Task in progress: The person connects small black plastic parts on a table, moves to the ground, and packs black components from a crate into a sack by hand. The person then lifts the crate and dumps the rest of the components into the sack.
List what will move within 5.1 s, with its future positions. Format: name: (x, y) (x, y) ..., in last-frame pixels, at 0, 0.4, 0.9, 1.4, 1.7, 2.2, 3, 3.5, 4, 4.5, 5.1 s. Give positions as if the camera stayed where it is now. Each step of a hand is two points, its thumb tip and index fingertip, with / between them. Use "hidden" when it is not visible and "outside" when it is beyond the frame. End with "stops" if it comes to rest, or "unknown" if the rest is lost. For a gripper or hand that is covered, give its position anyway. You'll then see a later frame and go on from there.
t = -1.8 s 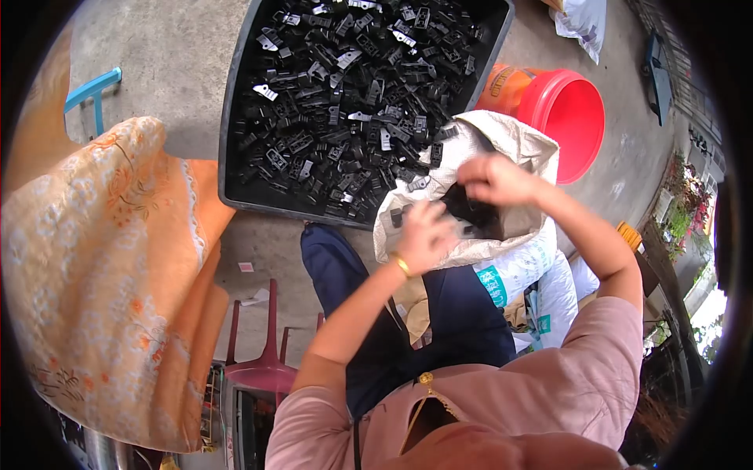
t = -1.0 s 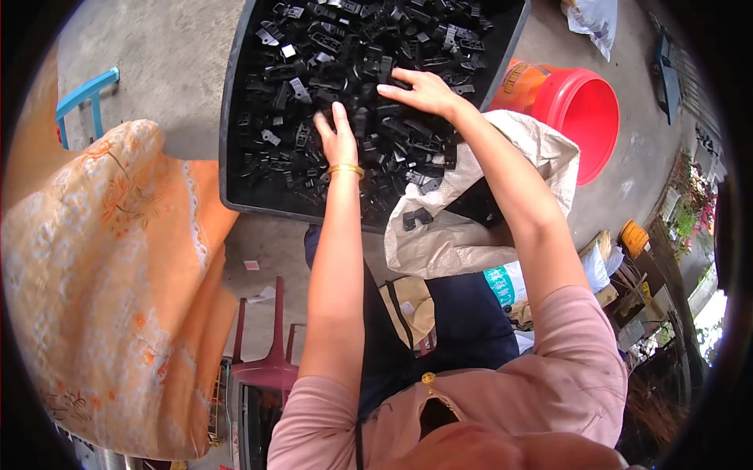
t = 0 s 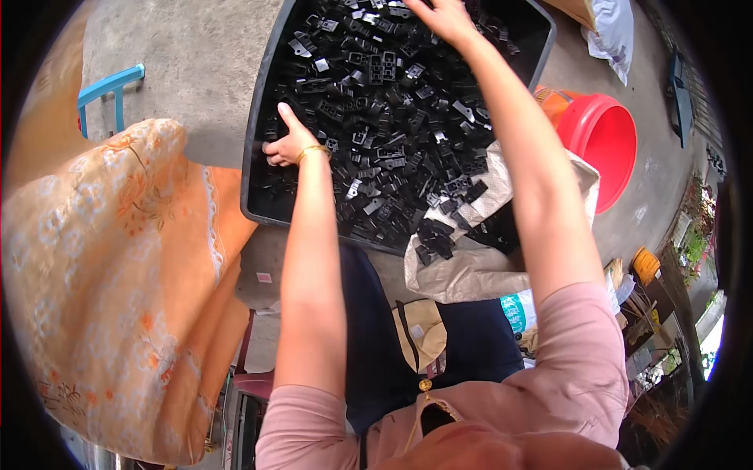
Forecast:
handful of black plastic parts: hidden (366, 93) (416, 136) (507, 225) hidden hidden hidden hidden hidden hidden hidden
left hand: (288, 106)/(267, 147) (328, 89)/(309, 106) (384, 129)/(388, 123) (513, 265)/(510, 238) (331, 155)/(301, 166) (397, 136)/(377, 134) (381, 149)/(361, 144) (338, 101)/(306, 106) (330, 113)/(307, 124) (434, 168)/(418, 158) (362, 180)/(329, 189)
right hand: (404, 6)/outside (378, 56)/(393, 27) (412, 117)/(401, 112) (537, 255)/(523, 234) (471, 71)/(481, 47) (413, 124)/(411, 112) (490, 115)/(483, 94) (358, 80)/(356, 53) (373, 87)/(375, 67) (431, 162)/(413, 151) (457, 107)/(467, 83)

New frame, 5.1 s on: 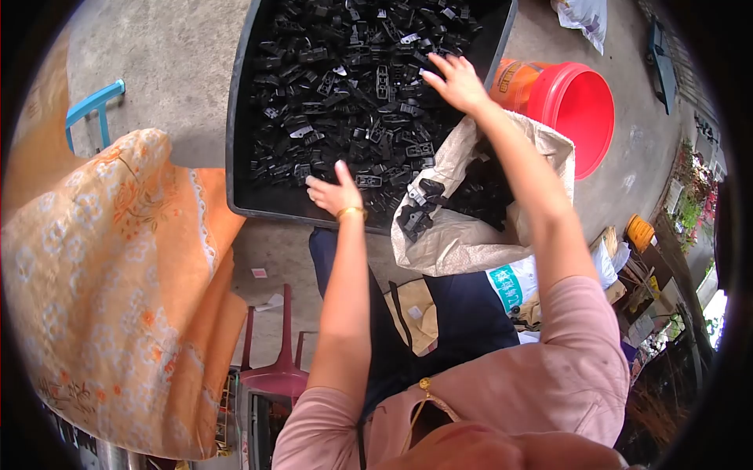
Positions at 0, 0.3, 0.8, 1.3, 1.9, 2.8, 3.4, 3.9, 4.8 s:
tan woven paper sack: (482, 197) (482, 197) (482, 197) (482, 197) (482, 197) (489, 201) (517, 229) (489, 199) (489, 199)
handful of black plastic parts: hidden (388, 152) (381, 148) (477, 205) hidden hidden hidden hidden hidden
left hand: (339, 165)/(309, 177) (357, 162)/(344, 170) (347, 139)/(368, 137) (476, 238)/(463, 205) (333, 87)/(330, 99) (416, 217)/(394, 215) (422, 240)/(418, 220) (316, 157)/(295, 178) (327, 137)/(352, 124)
right hand: (423, 86)/(431, 63) (397, 116)/(402, 93) (378, 125)/(373, 124) (498, 212)/(493, 199) (350, 84)/(357, 73) (501, 116)/(496, 98) (564, 158)/(569, 154) (413, 68)/(432, 41) (367, 112)/(376, 107)

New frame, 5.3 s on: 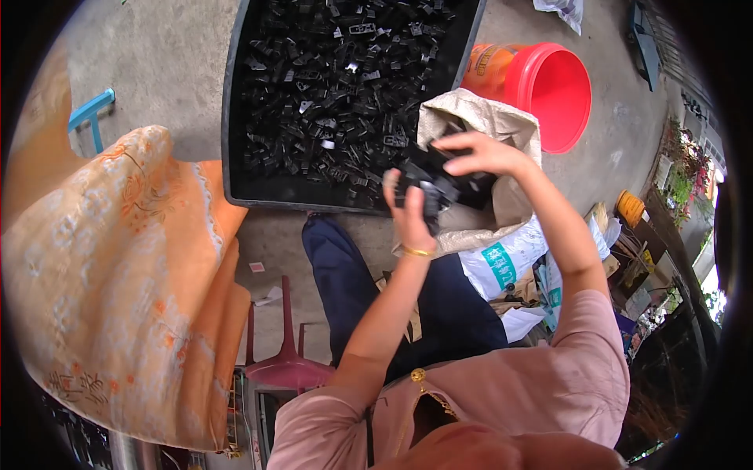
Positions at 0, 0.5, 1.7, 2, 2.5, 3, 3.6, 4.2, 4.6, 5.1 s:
tan woven paper sack: (480, 174) (464, 165) (464, 157) stops
handful of black plastic parts: hidden hidden (337, 111) (451, 176) hidden hidden hidden hidden hidden hidden
handful of black plastic parts: hidden hidden hidden hidden hidden (292, 77) (334, 91) hidden hidden hidden
left hand: (414, 186)/(402, 169) (414, 185)/(400, 163) (313, 96)/(321, 100) (433, 173)/(424, 162) (252, 71)/(247, 114) (253, 69)/(260, 88) (308, 73)/(326, 73) (339, 138)/(324, 152) (339, 110)/(327, 129) (322, 106)/(354, 105)
right hand: (450, 171)/(435, 147) (433, 125)/(417, 110) (328, 85)/(322, 86) (436, 156)/(426, 146) (311, 24)/outside (296, 50)/(316, 26) (336, 81)/(328, 64) (395, 92)/(395, 67) (363, 94)/(378, 77) (335, 107)/(344, 110)

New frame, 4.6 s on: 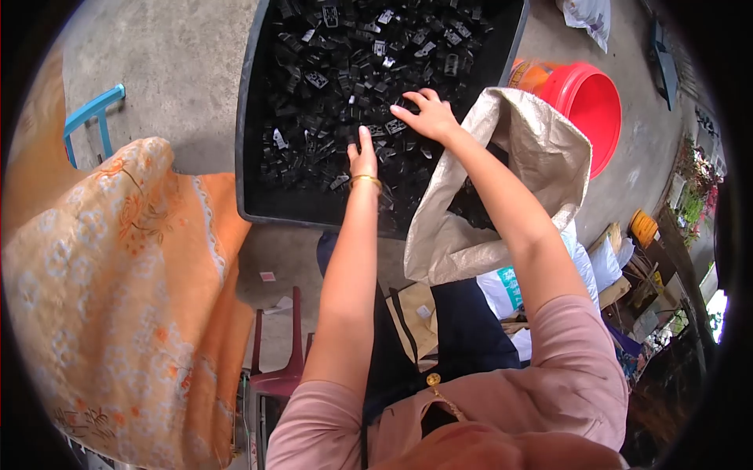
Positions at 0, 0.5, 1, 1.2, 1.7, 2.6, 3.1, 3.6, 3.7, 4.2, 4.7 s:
handful of black plastic parts: (392, 135) (383, 144) (491, 204) hidden hidden hidden hidden hidden hidden hidden hidden
handful of black plastic parts: hidden hidden hidden hidden hidden (363, 111) (409, 161) hidden hidden hidden hidden
handful of black plastic parts: hidden hidden hidden hidden hidden hidden hidden hidden hidden (371, 151) (378, 171)
left hand: (363, 125)/(349, 143) (346, 121)/(380, 120) (474, 197)/(461, 189) (349, 115)/(329, 122) (309, 68)/(298, 90) (339, 96)/(327, 106) (370, 146)/(390, 137) (339, 159)/(323, 173) (334, 154)/(312, 181) (335, 137)/(350, 145) (344, 163)/(376, 146)
right hand: (391, 109)/(407, 90) (360, 122)/(368, 125) (498, 203)/(503, 173) (451, 91)/(452, 66) (316, 66)/(316, 43) (362, 94)/(367, 76) (404, 144)/(405, 124) (423, 108)/(429, 83) (405, 94)/(421, 69) (363, 132)/(375, 116) (359, 172)/(361, 147)

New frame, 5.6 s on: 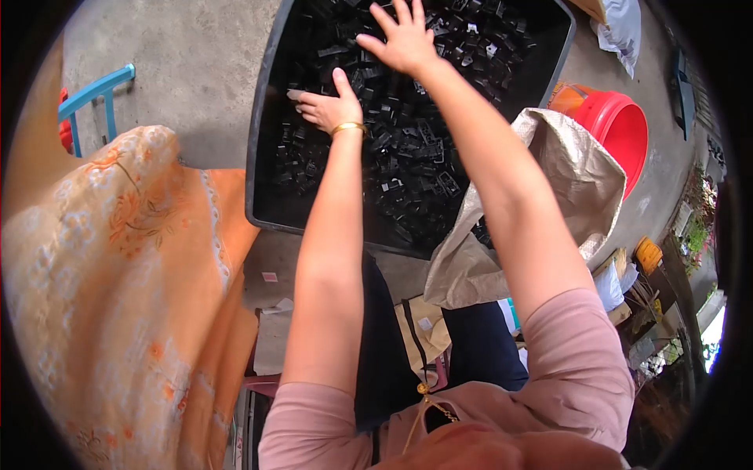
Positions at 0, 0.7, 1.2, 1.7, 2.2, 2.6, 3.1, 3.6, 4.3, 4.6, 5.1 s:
handful of black plastic parts: hidden (397, 149) (389, 161) (502, 240) hidden hidden hidden hidden hidden hidden hidden
handful of black plastic parts: hidden hidden hidden hidden hidden hidden (369, 128) (389, 168) hidden hidden hidden
left hand: (340, 72)/(293, 94) (355, 138)/(328, 170) (354, 148)/(380, 141) (470, 213)/(485, 206) (531, 240)/(522, 229) (418, 186)/(406, 180) (338, 109)/(325, 138) (361, 155)/(390, 140) (407, 190)/(384, 191) (390, 161)/(379, 174) (381, 151)/(411, 153)
right hand: (363, 42)/(375, 10) (405, 104)/(426, 81) (375, 158)/(388, 136) (500, 236)/(507, 203) (490, 169)/(487, 149) (428, 58)/(443, 28) (361, 112)/(383, 92) (384, 174)/(386, 141) (436, 130)/(449, 98) (414, 161)/(430, 137) (399, 166)/(405, 149)

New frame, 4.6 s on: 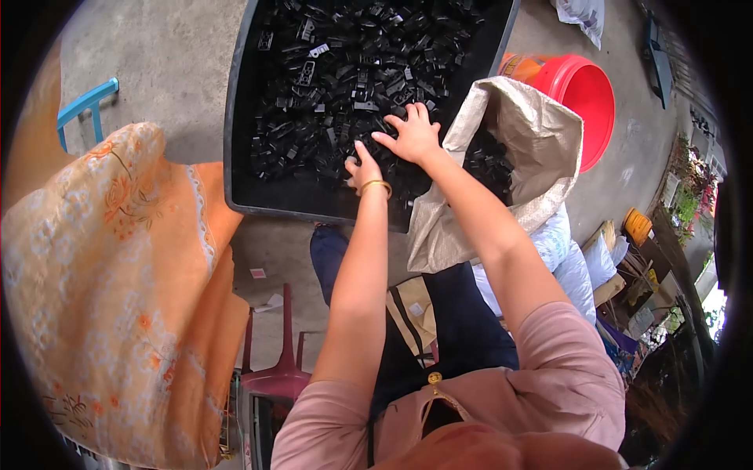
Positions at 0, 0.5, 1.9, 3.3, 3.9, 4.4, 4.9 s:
tan woven paper sack: (497, 173) (497, 173) (506, 206) (571, 286) (580, 288) (590, 289) (582, 289)
left hand: (356, 141)/(350, 156) (345, 130)/(375, 131) (471, 185)/(445, 178) (597, 245)/(593, 236) (606, 267)/(596, 222) (621, 243)/(624, 223) (575, 267)/(570, 252)
right hand: (377, 137)/(392, 115) (361, 141)/(368, 127) (561, 235)/(557, 225) (566, 318)/(562, 311) (574, 329)/(572, 321) (569, 336)/(576, 332) (535, 329)/(539, 321)

